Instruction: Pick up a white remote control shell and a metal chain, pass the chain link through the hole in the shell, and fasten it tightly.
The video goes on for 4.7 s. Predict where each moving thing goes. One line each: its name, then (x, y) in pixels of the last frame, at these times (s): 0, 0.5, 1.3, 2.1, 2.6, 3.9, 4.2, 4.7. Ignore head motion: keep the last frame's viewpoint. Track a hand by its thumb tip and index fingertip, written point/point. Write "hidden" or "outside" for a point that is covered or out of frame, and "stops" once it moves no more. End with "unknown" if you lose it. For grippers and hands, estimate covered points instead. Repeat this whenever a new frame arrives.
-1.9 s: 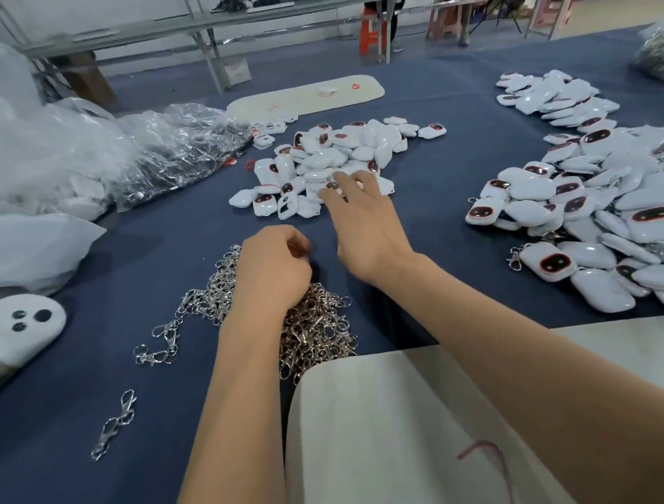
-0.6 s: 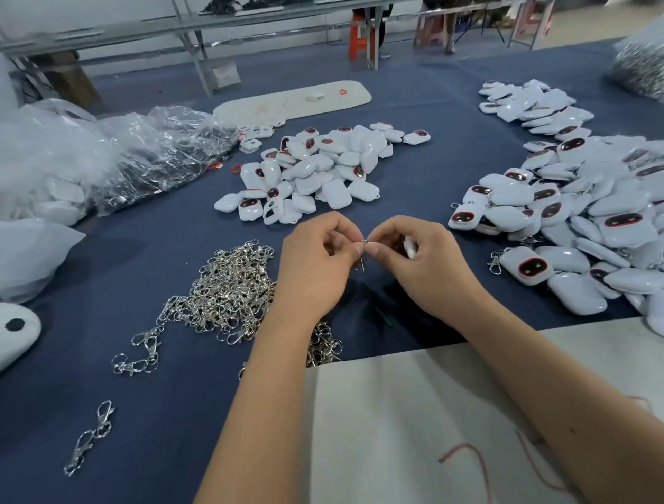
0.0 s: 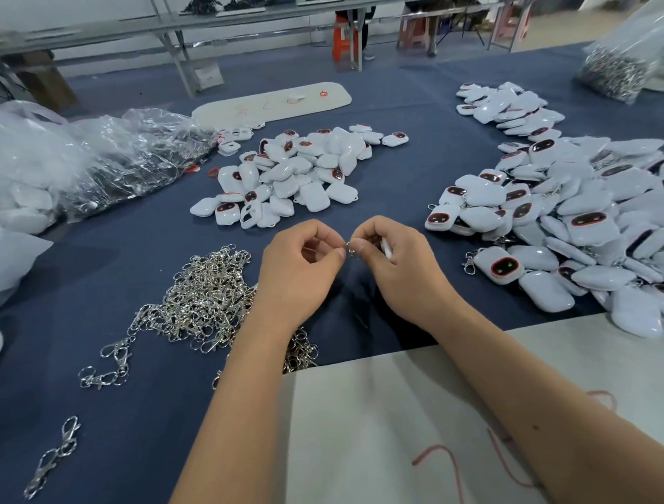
white remote shell: (386, 247) (382, 250) (390, 250) (402, 243) hidden (396, 239) (391, 237) (379, 235)
metal chain with clasp: (349, 249) (351, 261) (348, 250) (360, 243) (357, 243) (373, 268) (368, 258) (359, 247)
left hand: (339, 253)/(345, 250) (343, 253)/(346, 257) (337, 246)/(348, 252) (347, 232)/(356, 242) (344, 233)/(349, 242) (356, 257)/(362, 268) (355, 245)/(361, 256) (356, 238)/(360, 230)
right hand: (355, 243)/(354, 251) (353, 247)/(347, 250) (358, 244)/(349, 246) (372, 229)/(366, 237) (370, 218)/(373, 226) (379, 223)/(390, 231) (380, 219)/(391, 225) (375, 220)/(379, 226)

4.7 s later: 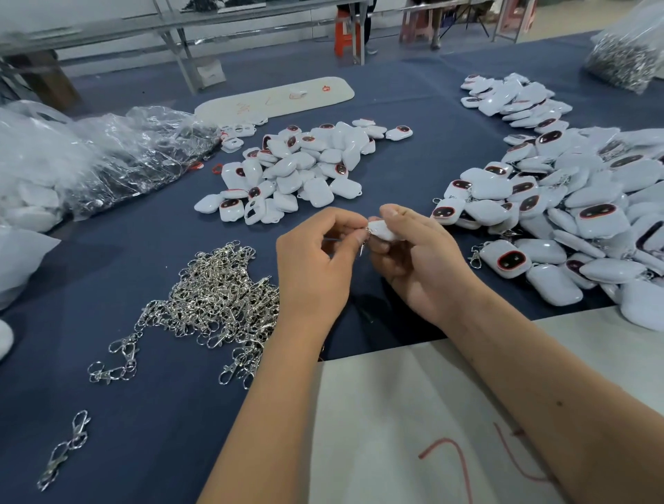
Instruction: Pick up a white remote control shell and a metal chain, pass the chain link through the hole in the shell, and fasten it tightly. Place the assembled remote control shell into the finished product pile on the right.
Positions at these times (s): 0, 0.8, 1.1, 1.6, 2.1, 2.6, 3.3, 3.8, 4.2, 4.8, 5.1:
white remote shell: (384, 230) (380, 214) (374, 217) (376, 218) (373, 219) (374, 212) (401, 212) (442, 191) stops
metal chain with clasp: (363, 241) (358, 240) (352, 240) (352, 236) (352, 232) (352, 229) (369, 235) (423, 206) stops
white remote shell: (285, 203) (285, 203) (285, 203) (285, 203) (285, 203) (285, 203) (285, 203) (285, 203) (285, 203) (296, 203) (301, 219)
white shell with open cutout: (254, 211) (254, 211) (254, 211) (254, 211) (254, 211) (254, 211) (254, 211) (254, 211) (254, 211) (255, 212) (283, 210)
left hand: (360, 232)/(364, 224) (350, 229)/(351, 226) (346, 229)/(344, 224) (342, 232)/(345, 227) (338, 232)/(346, 237) (348, 224)/(355, 222) (349, 232)/(350, 231) (292, 263)/(282, 254) (290, 268)/(293, 264) (271, 277)/(278, 272) (283, 253)/(271, 249)
right hand: (379, 215)/(384, 220) (375, 213)/(366, 200) (369, 218)/(361, 204) (366, 221)/(366, 207) (363, 227)/(366, 204) (369, 219)/(369, 194) (387, 211)/(402, 193) (352, 239)/(355, 196) (288, 244)/(278, 213) (278, 245)/(249, 224) (300, 227)/(306, 205)

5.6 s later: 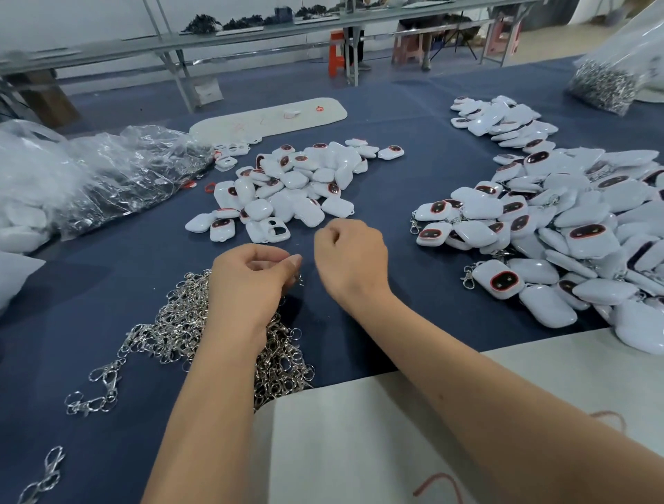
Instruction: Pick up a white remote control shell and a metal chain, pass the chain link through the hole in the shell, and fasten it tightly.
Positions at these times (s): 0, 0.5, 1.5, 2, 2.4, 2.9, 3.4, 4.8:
white remote shell: (323, 259) (363, 287) (374, 272) (374, 273) (371, 270) (369, 269) (370, 272) (379, 266)
metal chain with clasp: (299, 277) (313, 272) (342, 261) (340, 262) (337, 272) (330, 278) (334, 279) (341, 274)
left hand: (299, 260)/(290, 260) (330, 262)/(325, 254) (336, 266)/(339, 264) (337, 266)/(339, 265) (327, 264)/(332, 266) (321, 268)/(329, 273) (327, 268)/(332, 274) (329, 265)/(334, 271)
right hand: (332, 233)/(330, 257) (331, 257)/(326, 271) (349, 258)/(343, 259) (348, 256)/(343, 260) (345, 261)/(340, 263) (339, 266)/(333, 267) (341, 264)/(336, 267) (349, 264)/(344, 268)

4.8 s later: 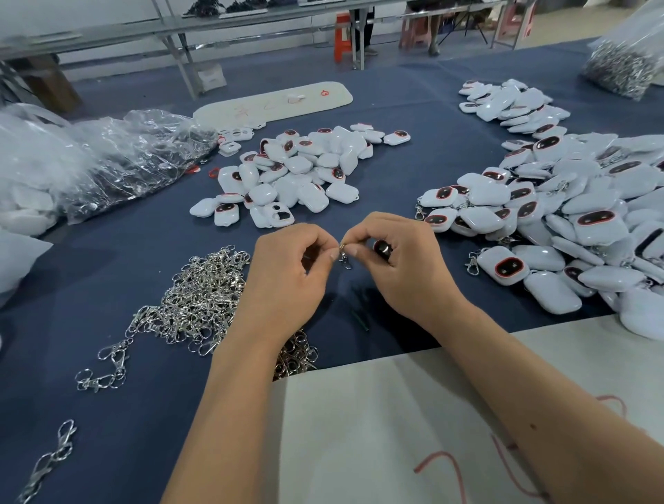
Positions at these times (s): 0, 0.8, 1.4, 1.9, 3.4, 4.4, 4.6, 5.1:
white remote shell: (383, 249) (385, 254) (379, 253) (386, 244) (384, 234) (386, 233) (370, 231) (365, 235)
metal chain with clasp: (344, 258) (347, 243) (343, 248) (344, 242) (366, 257) (363, 235) (350, 244) (337, 263)
left hand: (332, 249)/(337, 255) (338, 243)/(345, 246) (335, 250)/(343, 256) (336, 238)/(342, 242) (347, 247)/(355, 255) (351, 237)/(364, 223) (343, 231)/(350, 222) (328, 254)/(336, 258)
right hand: (352, 248)/(347, 252) (353, 241)/(348, 246) (358, 241)/(346, 245) (358, 235)/(353, 238) (376, 233)/(376, 219) (378, 228)/(389, 220) (368, 230)/(373, 214) (345, 242)/(353, 224)

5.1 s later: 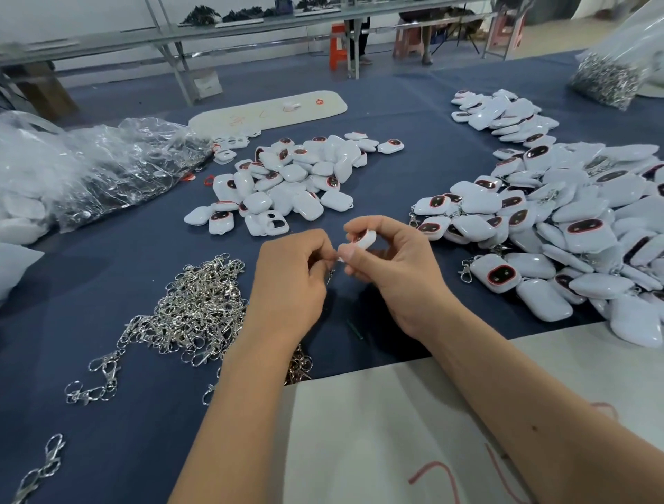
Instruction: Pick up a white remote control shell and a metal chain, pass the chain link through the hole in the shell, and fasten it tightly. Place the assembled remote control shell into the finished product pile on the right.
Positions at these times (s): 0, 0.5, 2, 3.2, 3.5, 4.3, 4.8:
white remote shell: (359, 243) (361, 227) (363, 236) (426, 229) stops
metal chain with clasp: (332, 271) (340, 251) hidden (415, 252) (415, 252) (415, 252) hidden
white remote shell: (307, 206) (307, 206) (307, 206) (307, 206) (314, 216) (335, 247) (370, 257)
white shell with open cutout: (273, 222) (273, 222) (273, 222) (251, 226) (255, 231) stops
left hand: (323, 262)/(331, 267) (337, 241)/(334, 234) (329, 252)/(337, 259) (246, 268)/(259, 263) (243, 259)/(256, 251) (287, 280)/(303, 277) (319, 252)/(318, 245)
right hand: (340, 251)/(347, 233) (359, 230)/(352, 204) (351, 242)/(359, 224) (285, 243)/(266, 212) (302, 238)/(295, 197) (313, 230)/(340, 264) (335, 256)/(327, 258)

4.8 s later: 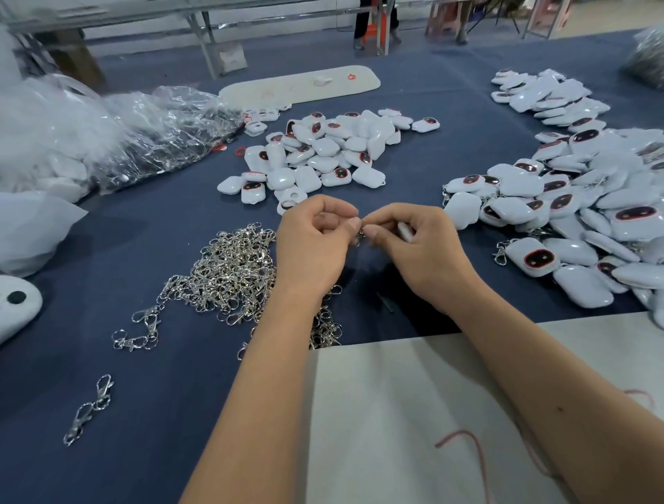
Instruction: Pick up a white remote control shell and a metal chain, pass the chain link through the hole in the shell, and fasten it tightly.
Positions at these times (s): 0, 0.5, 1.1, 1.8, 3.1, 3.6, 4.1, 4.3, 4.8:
white remote shell: (406, 232) (407, 231) (409, 231) (414, 225) (424, 219) (416, 225) (409, 231) (405, 219) (397, 216)
metal chain with clasp: (359, 236) (373, 227) (366, 228) (370, 227) (383, 215) (380, 221) (364, 222) (371, 238) (377, 246)
left hand: (353, 224)/(353, 216) (360, 222)/(367, 221) (354, 225)/(362, 231) (359, 221)/(370, 224) (369, 207)/(376, 212) (363, 213)/(372, 217) (347, 216)/(356, 223) (354, 226)/(365, 234) (359, 231)/(372, 240)
right hand: (369, 230)/(361, 230) (378, 216)/(371, 223) (374, 226)/(365, 222) (377, 220)/(371, 224) (388, 210)/(382, 210) (391, 218)/(373, 214) (368, 227)/(365, 215) (405, 223)/(390, 197) (397, 208)/(388, 199)

